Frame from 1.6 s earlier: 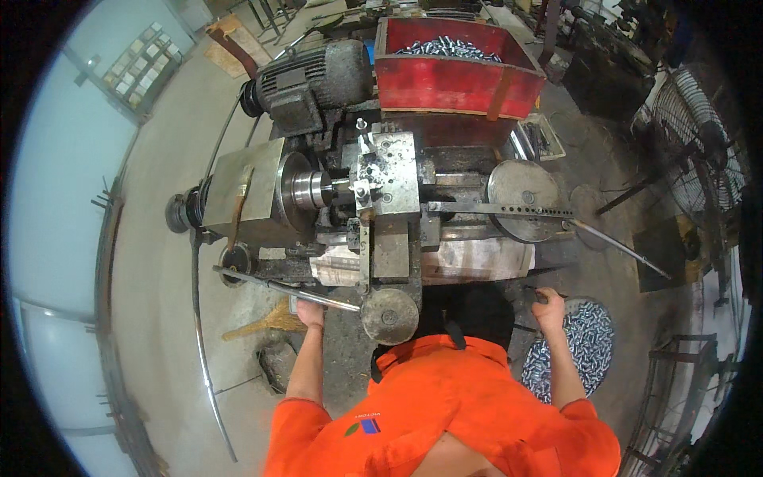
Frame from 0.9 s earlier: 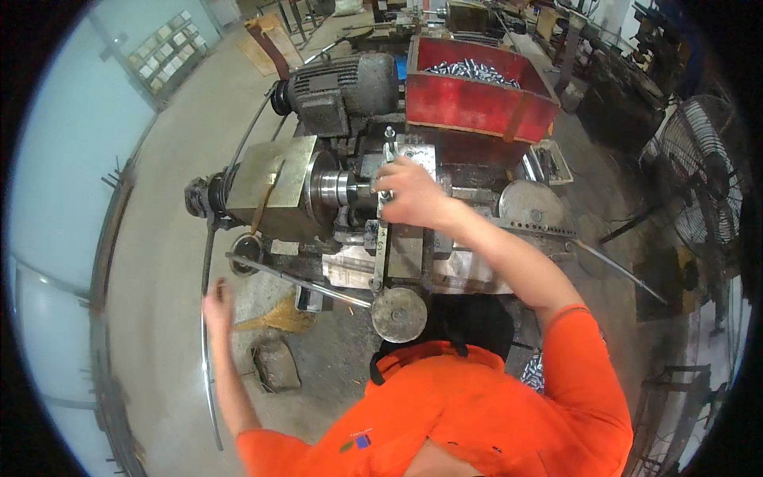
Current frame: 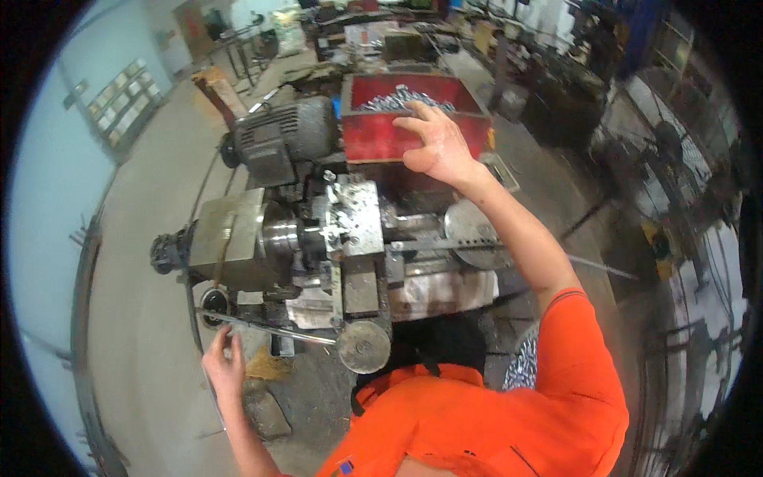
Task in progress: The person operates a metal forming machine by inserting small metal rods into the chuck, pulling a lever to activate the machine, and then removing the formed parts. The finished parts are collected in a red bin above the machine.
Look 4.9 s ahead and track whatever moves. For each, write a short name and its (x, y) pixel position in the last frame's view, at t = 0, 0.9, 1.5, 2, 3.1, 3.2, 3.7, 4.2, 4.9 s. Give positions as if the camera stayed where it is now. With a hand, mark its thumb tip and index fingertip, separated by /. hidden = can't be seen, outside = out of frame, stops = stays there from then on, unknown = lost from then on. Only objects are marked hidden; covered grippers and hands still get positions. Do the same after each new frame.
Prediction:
long curved steel clamp lever: (197, 334) (197, 334) (197, 334) (197, 334) (203, 394) (201, 388) (157, 362) (182, 380) (182, 380)
steel feed lever on large disc: (596, 266) (596, 266) (596, 266) (596, 266) (596, 266) (596, 266) (596, 266) (596, 266) (546, 290)
small metal rod: hidden (550, 327) (521, 310) (373, 297) (307, 231) (312, 231) (310, 231) stops
left hand: (236, 342)/(228, 335) (291, 309)/(289, 312) (315, 302)/(317, 301) (370, 301)/(376, 312) (226, 405)/(219, 409) (220, 405)/(214, 409) (167, 386)/(160, 384) (269, 352)/(263, 344) (229, 316)/(234, 319)
right hand: (412, 154)/(399, 124) (541, 346)/(544, 336) (520, 322)/(516, 309) (395, 322)/(377, 307) (314, 247)/(311, 243) (318, 247)/(315, 243) (321, 252)/(312, 241) (510, 262)/(503, 246) (566, 322)/(571, 313)

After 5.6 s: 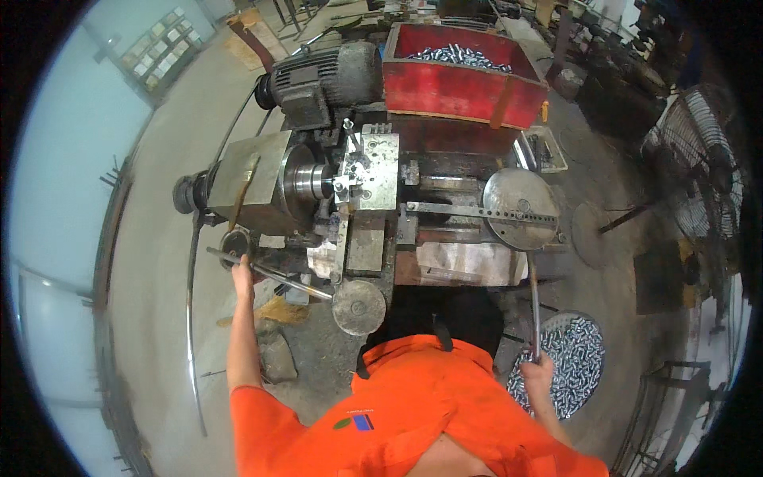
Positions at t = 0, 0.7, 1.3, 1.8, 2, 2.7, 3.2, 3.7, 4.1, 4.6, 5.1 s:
long curved steel clamp lever: (190, 316) (190, 316) (190, 316) (190, 316) (180, 306) (176, 310) (197, 311) (212, 269) (208, 260) (200, 279) (211, 301)
steel feed lever on large disc: (535, 310) (614, 271) stops
small metal rod: (334, 181) (334, 181) (334, 181) (334, 181) (311, 184) (329, 177) (371, 126) hidden hidden hidden hidden
small metal rod: hidden hidden hidden hidden hidden hidden hidden hidden (551, 341) (564, 317) (370, 172)
left hand: (244, 254)/(251, 257) (253, 271)/(257, 272) (296, 293)/(285, 290) (224, 287)/(221, 283) (188, 310)/(185, 315) (196, 308)/(192, 318) (229, 321)/(218, 324) (211, 287)/(215, 287) (207, 285)/(212, 287) (214, 285)/(216, 292) (228, 313)/(216, 312)
right hand: (529, 365)/(533, 354) (572, 295)/(594, 270) (540, 304)/(541, 290) (359, 196)/(352, 183) (323, 199)/(324, 189) (333, 195)/(337, 186) (371, 145)/(372, 132) (569, 258)/(574, 242) (546, 350)/(551, 344) (561, 328)/(566, 318) (381, 210)/(360, 191)

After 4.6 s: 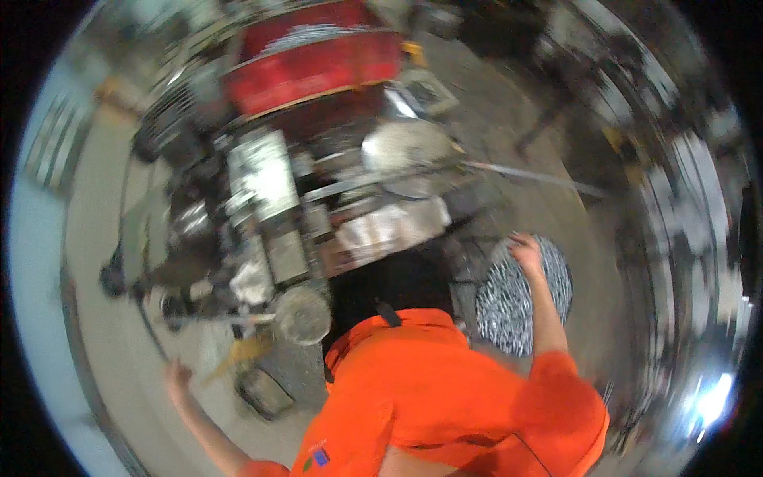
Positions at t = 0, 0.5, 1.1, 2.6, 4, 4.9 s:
long curved steel clamp lever: (161, 352) (177, 370) (177, 384) (161, 391) stops
steel tool block carriage: (263, 175) (263, 175) (263, 175) (263, 175) (282, 172) (262, 177)
small metal rod: (513, 240) (264, 180) (236, 194) (243, 198) stops
left hand: (178, 351)/(183, 357) (201, 371)/(191, 375) (215, 397)/(211, 403) (200, 321)/(201, 320) (196, 308)/(207, 307) (251, 326)/(243, 325)
right hand: (513, 251)/(514, 240) (283, 212)/(258, 202) (227, 209)/(230, 200) (550, 192)/(552, 187) (532, 188)/(542, 160) (425, 194)/(415, 169)

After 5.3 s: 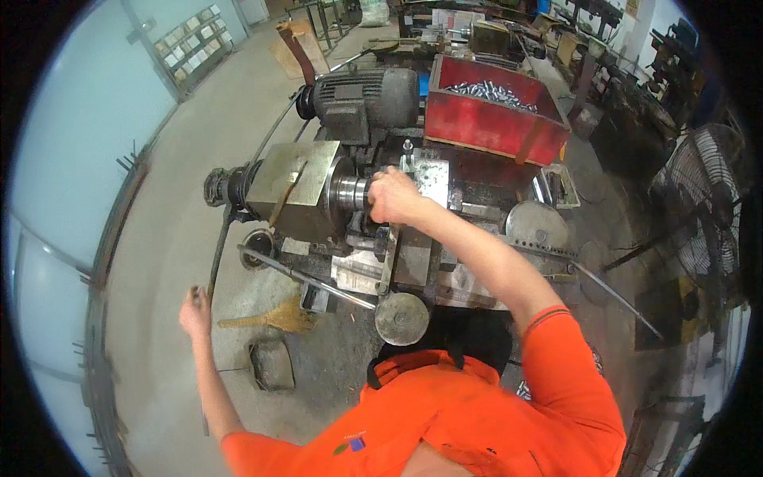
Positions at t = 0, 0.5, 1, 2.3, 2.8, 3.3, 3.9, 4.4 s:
long curved steel clamp lever: (209, 304) (230, 307) (224, 285) (231, 297) (236, 316) (199, 298) (203, 313) (203, 313)
small metal rod: hidden hidden hidden (502, 246) (380, 189) (391, 191) (372, 197) (372, 197)
left hand: (206, 293)/(199, 292) (241, 325)/(233, 332) (226, 303)/(223, 302) (242, 311)/(233, 308) (247, 346)/(236, 347) (188, 332)/(184, 330) (306, 303)/(298, 298) (269, 274)/(268, 277)
right hand: (382, 211)/(380, 202) (401, 193)/(405, 184) (582, 235)/(586, 213) (515, 276)/(504, 260) (379, 202)/(377, 200) (376, 205)/(383, 202) (531, 260)/(528, 243) (614, 320)/(618, 316)

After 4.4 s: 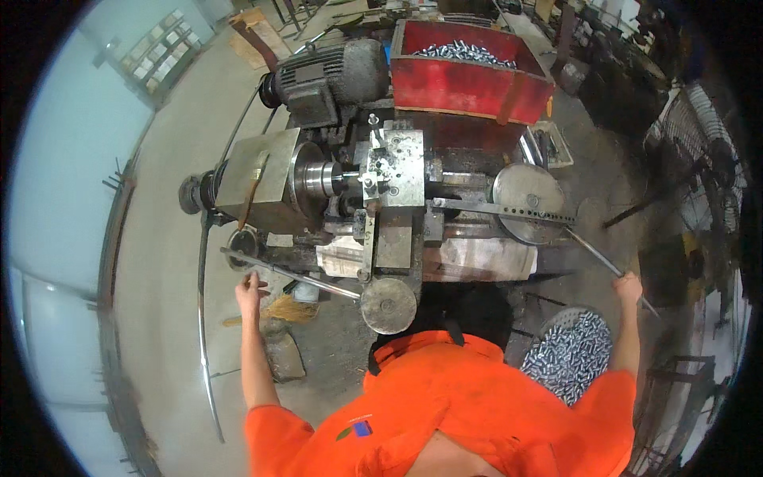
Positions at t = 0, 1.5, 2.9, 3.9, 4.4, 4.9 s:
long curved steel clamp lever: (200, 322) (200, 322) (205, 319) (205, 281) stops
left hand: (257, 272)/(258, 274) (286, 280)/(280, 282) (200, 335)/(202, 342) (216, 304)/(216, 304) (218, 303)/(218, 305) (219, 304)/(222, 300)
right hand: (619, 283)/(623, 279) (572, 287)/(590, 263) (344, 199)/(343, 188) (581, 288)/(582, 277) (544, 338)/(549, 335) (541, 330)/(548, 328)

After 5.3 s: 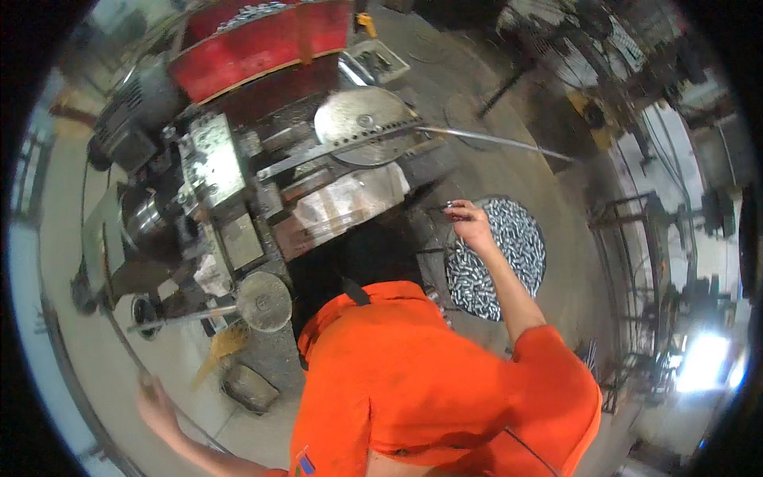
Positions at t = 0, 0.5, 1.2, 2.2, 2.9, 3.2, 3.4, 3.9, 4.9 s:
long curved steel clamp lever: (137, 364) (170, 425) (134, 385) (151, 410) stops
steel feed lever on large disc: (501, 141) (501, 141) (501, 141) (501, 141) (501, 141) (499, 143) (493, 169) (442, 218) (506, 134)
steel cross-slide lever on small disc: (184, 318) (184, 318) (184, 318) (184, 318) (184, 318) (184, 318) (185, 314) (184, 320) (200, 313)
steel tool block carriage: (215, 161) (215, 161) (215, 161) (215, 161) (215, 161) (229, 163) (228, 160) (216, 166) (238, 161)
small metal rod: (448, 209) (284, 238) (187, 184) (199, 177) (188, 197) stops
left hand: (156, 376)/(140, 368) (281, 254)/(275, 252) (143, 370)/(136, 360) (162, 423)/(159, 421) (212, 327)/(204, 326) (179, 330)/(179, 331) (154, 325)/(164, 326) (164, 315)/(169, 315) (207, 319)/(203, 325)
right hand: (453, 227)/(445, 213) (312, 277)/(282, 265) (193, 202)/(190, 196) (190, 203)/(190, 198) (409, 147)/(396, 128) (508, 153)/(511, 142) (509, 188)/(514, 178) (459, 266)/(456, 255) (460, 199)/(465, 171)

